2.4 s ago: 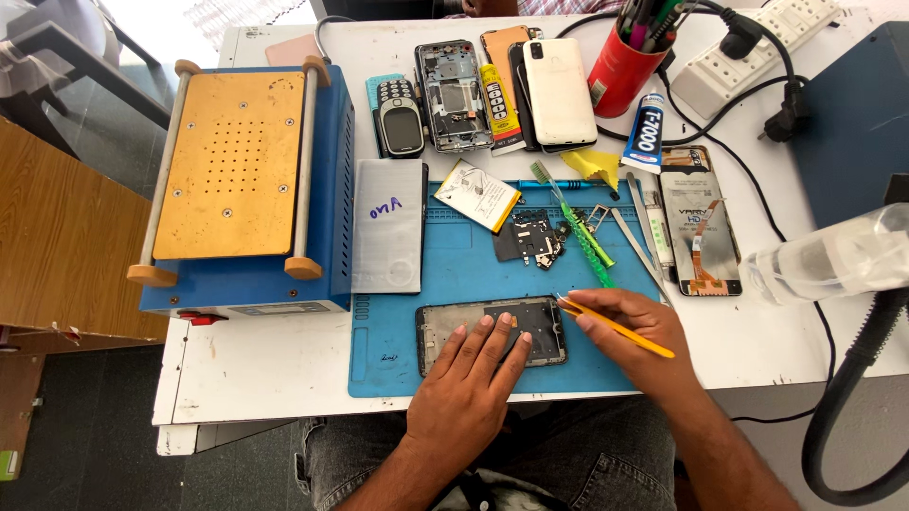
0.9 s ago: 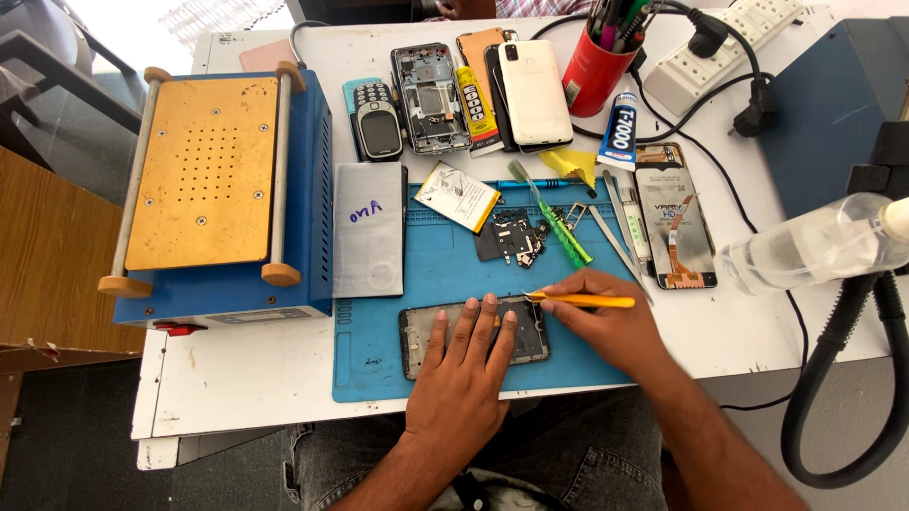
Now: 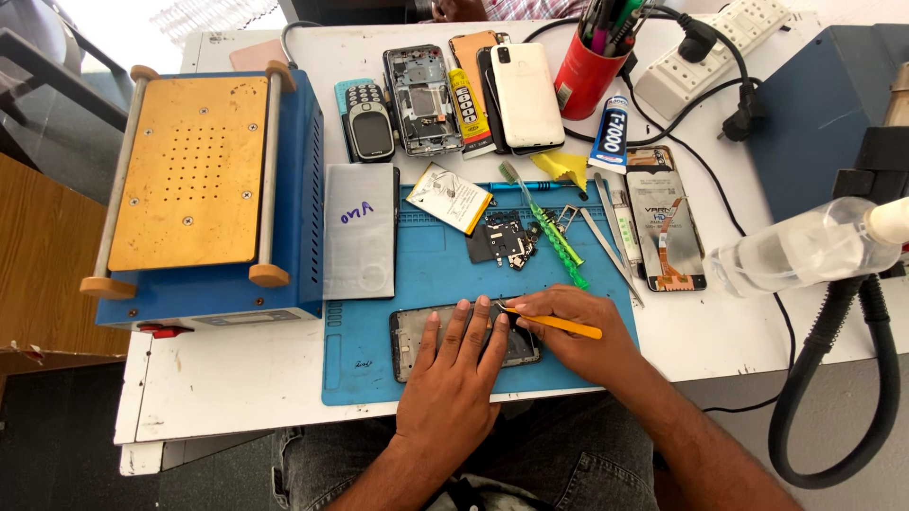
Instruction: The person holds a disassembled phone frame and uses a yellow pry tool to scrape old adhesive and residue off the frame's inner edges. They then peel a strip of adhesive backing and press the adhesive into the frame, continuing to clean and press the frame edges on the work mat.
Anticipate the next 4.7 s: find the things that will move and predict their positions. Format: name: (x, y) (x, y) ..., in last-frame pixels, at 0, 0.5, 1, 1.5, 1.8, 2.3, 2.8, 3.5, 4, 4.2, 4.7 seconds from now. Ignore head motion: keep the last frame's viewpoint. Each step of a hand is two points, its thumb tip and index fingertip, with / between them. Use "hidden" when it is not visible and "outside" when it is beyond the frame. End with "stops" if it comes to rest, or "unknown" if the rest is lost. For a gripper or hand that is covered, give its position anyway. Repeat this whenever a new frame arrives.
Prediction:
yellow tweezers (pry tool): (554, 322) (582, 307) (568, 290) (574, 288) (570, 291) (563, 292) (564, 302) (573, 299) (549, 306) (560, 304) (557, 308)
right hand: (524, 326)/(519, 308) (545, 311)/(546, 299) (532, 301)/(529, 292) (536, 291)/(534, 284) (534, 297)/(538, 293) (531, 302)/(523, 293) (527, 302)/(525, 293) (535, 305)/(532, 294) (517, 312)/(512, 300) (526, 306)/(521, 296) (518, 310)/(516, 301)

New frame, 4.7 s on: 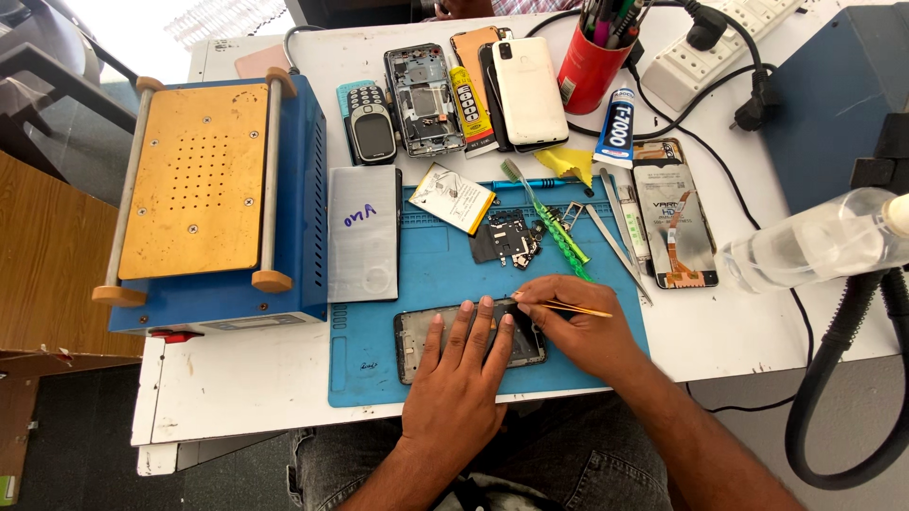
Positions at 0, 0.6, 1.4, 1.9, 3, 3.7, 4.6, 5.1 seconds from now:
yellow tweezers (pry tool): (565, 307) (565, 304) (561, 298) (580, 296) (586, 341) (605, 337) (604, 310) (610, 319)
black and grey phone frame: (470, 341) (467, 337) (468, 338) (470, 338) (471, 334) (466, 336) (449, 271) (468, 339)
left hand: (493, 398)/(505, 320) (489, 397)/(502, 319) (489, 397)/(501, 320) (493, 399)/(504, 320) (496, 392)/(505, 316) (525, 434)/(500, 318) (465, 244)/(465, 242) (488, 382)/(485, 347)
right hand: (525, 309)/(523, 300) (528, 300)/(525, 291) (523, 296)/(525, 292) (542, 287)/(546, 286) (546, 369)/(544, 314) (572, 351)/(565, 298) (578, 316)/(569, 273) (602, 312)/(577, 255)

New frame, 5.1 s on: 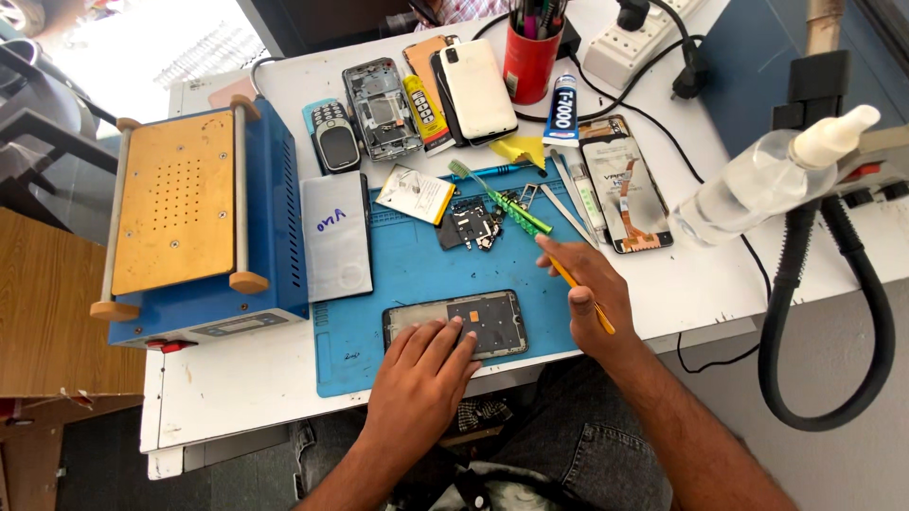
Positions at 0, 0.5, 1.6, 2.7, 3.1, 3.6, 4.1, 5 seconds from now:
yellow tweezers (pry tool): (579, 290) (554, 289) (524, 279) (542, 270) (554, 279) (496, 319) (503, 324) (504, 321)
black and grey phone frame: (454, 329) (458, 321) (466, 328) (472, 331) stops
left hand: (476, 366)/(469, 333) (495, 368)/(469, 322) (496, 369)/(479, 328) (487, 405)/(477, 342) (461, 410)/(434, 358) (454, 384)/(395, 304) (455, 395)/(391, 264) (407, 318)/(413, 290)
right hand: (569, 283)/(544, 235) (526, 293)/(517, 265) (500, 287)/(505, 269) (520, 267)/(505, 250) (531, 274)/(520, 251) (480, 385)/(478, 323) (486, 383)/(481, 328) (479, 378)/(475, 320)

